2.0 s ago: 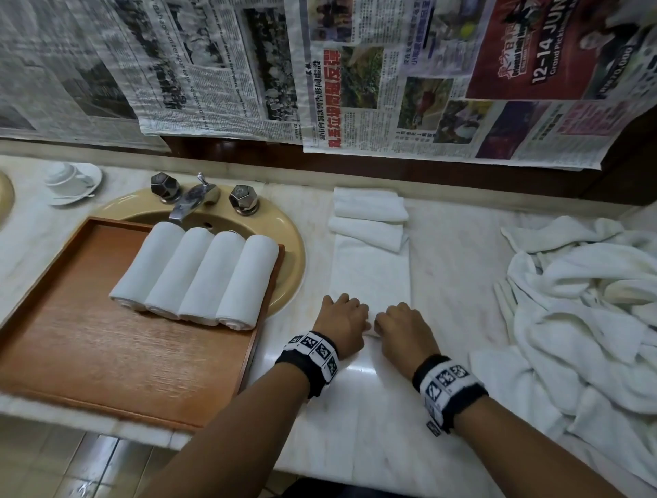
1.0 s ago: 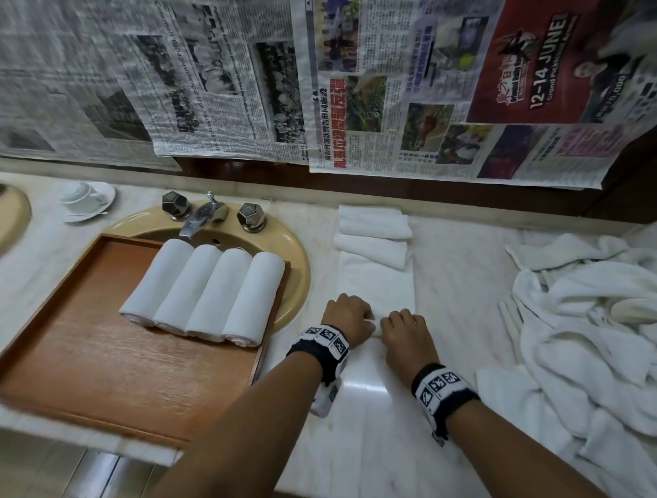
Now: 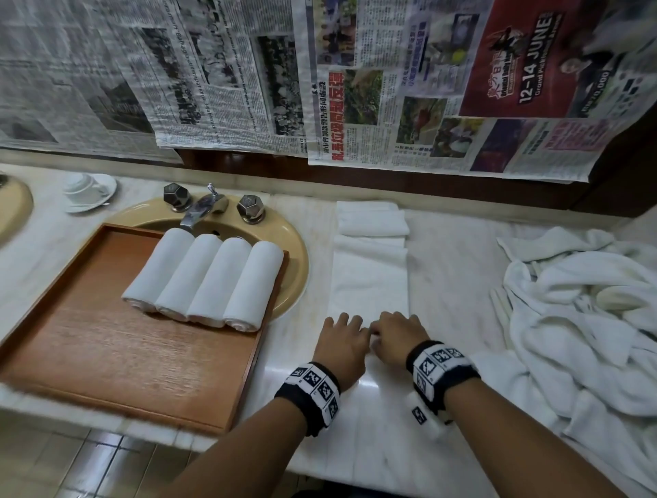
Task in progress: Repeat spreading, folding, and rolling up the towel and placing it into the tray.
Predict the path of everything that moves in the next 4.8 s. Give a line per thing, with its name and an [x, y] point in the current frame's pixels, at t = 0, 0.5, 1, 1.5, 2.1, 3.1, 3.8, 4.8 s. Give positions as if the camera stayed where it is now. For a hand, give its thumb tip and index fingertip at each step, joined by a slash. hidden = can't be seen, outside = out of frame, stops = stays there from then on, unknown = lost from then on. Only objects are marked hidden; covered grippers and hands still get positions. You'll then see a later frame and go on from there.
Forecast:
left hand: [350, 364]/[355, 356] [363, 322]/[358, 321] [359, 314]/[360, 312] [353, 351]/[358, 339] [363, 332]/[358, 326] [354, 327]/[357, 318] [358, 308]/[361, 307] [354, 352]/[360, 338]
right hand: [379, 338]/[371, 337] [393, 362]/[379, 346] [380, 324]/[381, 324] [380, 337]/[379, 337] [385, 369]/[373, 352] [378, 308]/[374, 305] [381, 313]/[376, 301] [378, 324]/[371, 321]

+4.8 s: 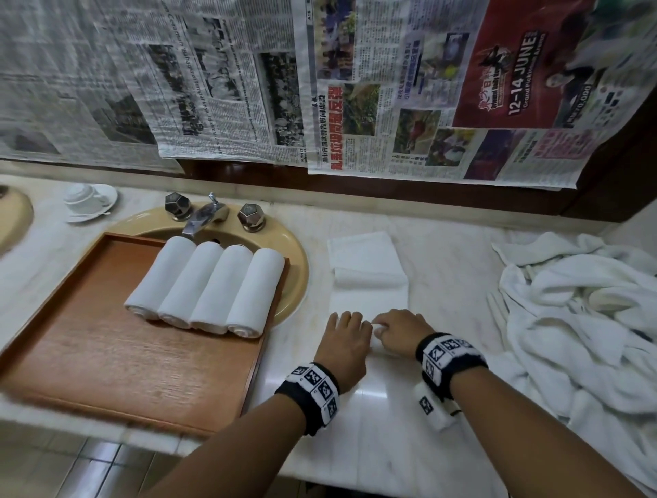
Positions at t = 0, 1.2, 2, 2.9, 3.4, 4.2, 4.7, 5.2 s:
white hand towel: [369, 289] [367, 260] [377, 300] [388, 287] [378, 312] [369, 318] [360, 284] [238, 248]
left hand: [356, 356]/[361, 342] [364, 289]/[358, 287] [364, 327]/[360, 324] [385, 288]/[376, 288] [372, 325]/[368, 309] [371, 281]/[359, 289] [362, 284]/[345, 299] [262, 253]/[258, 249]
right hand: [379, 328]/[371, 326] [375, 318]/[381, 296] [378, 349]/[380, 333] [381, 331]/[389, 308] [377, 324]/[381, 314] [367, 338]/[379, 311] [357, 312]/[374, 298] [272, 265]/[274, 246]

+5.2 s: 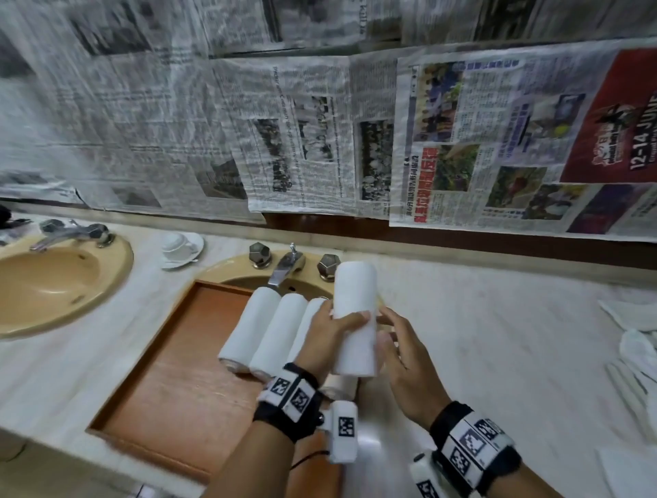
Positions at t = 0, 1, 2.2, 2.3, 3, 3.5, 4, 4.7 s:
white hand towel: [355, 316] [232, 321] stops
white hand towel: hidden hidden hidden hidden outside outside [649, 264] [584, 352]
left hand: [369, 317]/[357, 310] [241, 305]/[233, 308] [414, 371]/[417, 348] [457, 383]/[457, 356] [586, 398]/[566, 358] [586, 398]/[564, 358] [601, 352]/[532, 291] [493, 272]/[507, 269]
right hand: [382, 332]/[378, 309] [342, 331]/[362, 309] [458, 375]/[472, 353] [512, 383]/[526, 359] outside outside outside outside

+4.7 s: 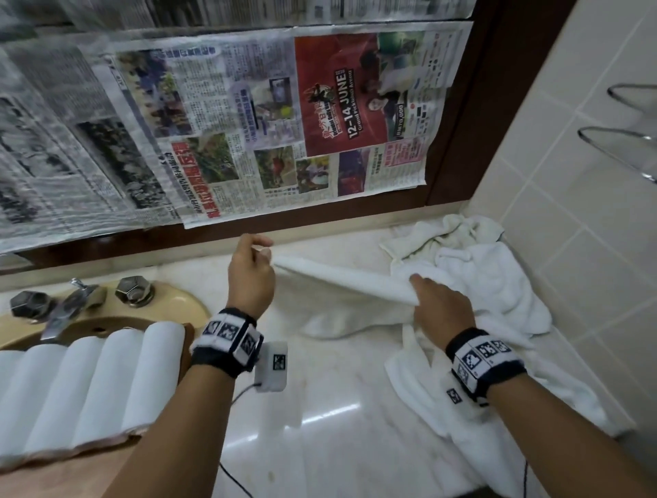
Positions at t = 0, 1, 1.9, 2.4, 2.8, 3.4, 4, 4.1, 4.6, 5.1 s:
white hand towel: [344, 296] [258, 259] [315, 298] [284, 325] [284, 325] [278, 340] [291, 319] [289, 313] [212, 307] [245, 231]
pile of white towels: [488, 313] [488, 313] [479, 324] [459, 299] [458, 293] [458, 282] stops
left hand: [260, 253]/[270, 247] [179, 243]/[183, 238] [311, 303]/[302, 295] [360, 333]/[348, 305] [359, 332]/[348, 305] [306, 334]/[307, 329] [282, 263]/[291, 277] [269, 258]/[280, 272] [233, 176]/[224, 182] [124, 143]/[119, 152]
right hand: [423, 303]/[413, 283] [287, 283]/[289, 244] [426, 379]/[432, 313] [459, 256]/[452, 223] [407, 271]/[417, 233] [358, 311]/[362, 319] [299, 273]/[285, 234] [294, 266]/[282, 225] [249, 202]/[230, 164] [367, 91]/[349, 89]

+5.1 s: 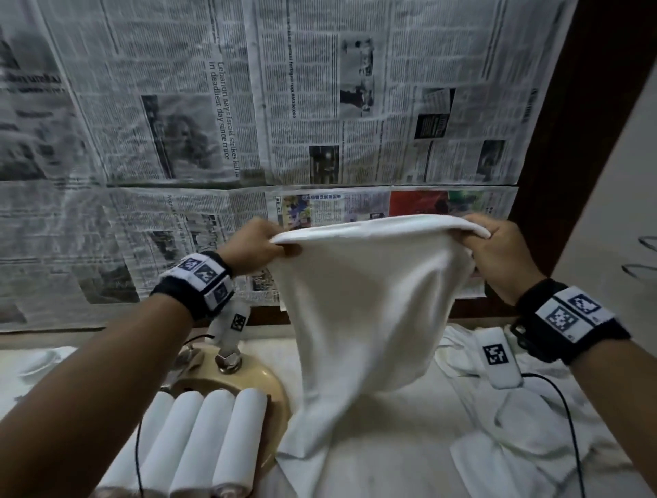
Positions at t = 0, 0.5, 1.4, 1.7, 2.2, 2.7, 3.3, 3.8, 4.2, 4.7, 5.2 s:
white hand towel: [364, 313] [416, 332] [362, 433] [368, 456] [368, 456] [368, 456] [369, 425] [368, 428] [374, 445] [377, 495] [377, 495]
left hand: [298, 250]/[294, 255] [290, 212]/[299, 210] [299, 348]/[298, 342] [335, 363]/[328, 340] [336, 384]/[327, 369] outside/[286, 488] [304, 409]/[298, 399] [302, 480]/[299, 490] [302, 418]/[299, 416] outside outside
right hand: [457, 234]/[445, 232] [506, 215]/[494, 212] [408, 339]/[411, 338] [393, 354]/[396, 337] [407, 398]/[405, 386] outside/[451, 486] [441, 404]/[445, 412] [446, 473]/[449, 472] [453, 422]/[453, 417] outside/[458, 497] outside

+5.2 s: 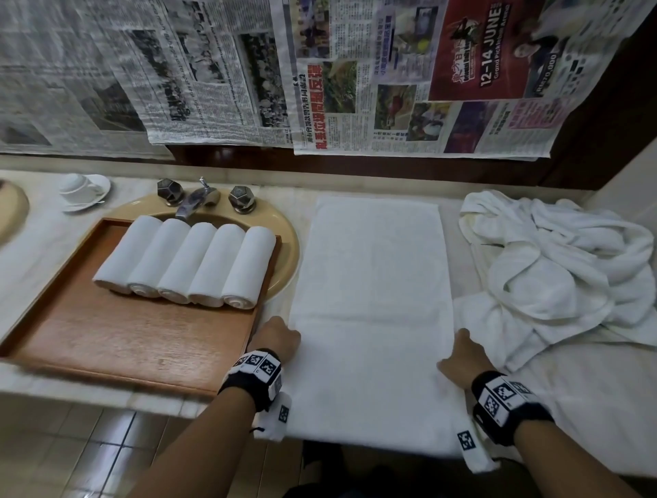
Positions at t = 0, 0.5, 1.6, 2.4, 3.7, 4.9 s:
white hand towel: [374, 327] [373, 315] [373, 315] [373, 315] [380, 320] [363, 297]
left hand: [290, 334]/[283, 334] [372, 369]/[362, 326] [340, 281]/[319, 256] [370, 244]/[362, 221] [384, 229]/[376, 212] [382, 212]/[385, 214]
right hand: [442, 362]/[455, 345] [375, 363]/[372, 330] [407, 291]/[422, 271] [390, 249]/[397, 228] [443, 220]/[441, 219] [385, 187]/[385, 183]

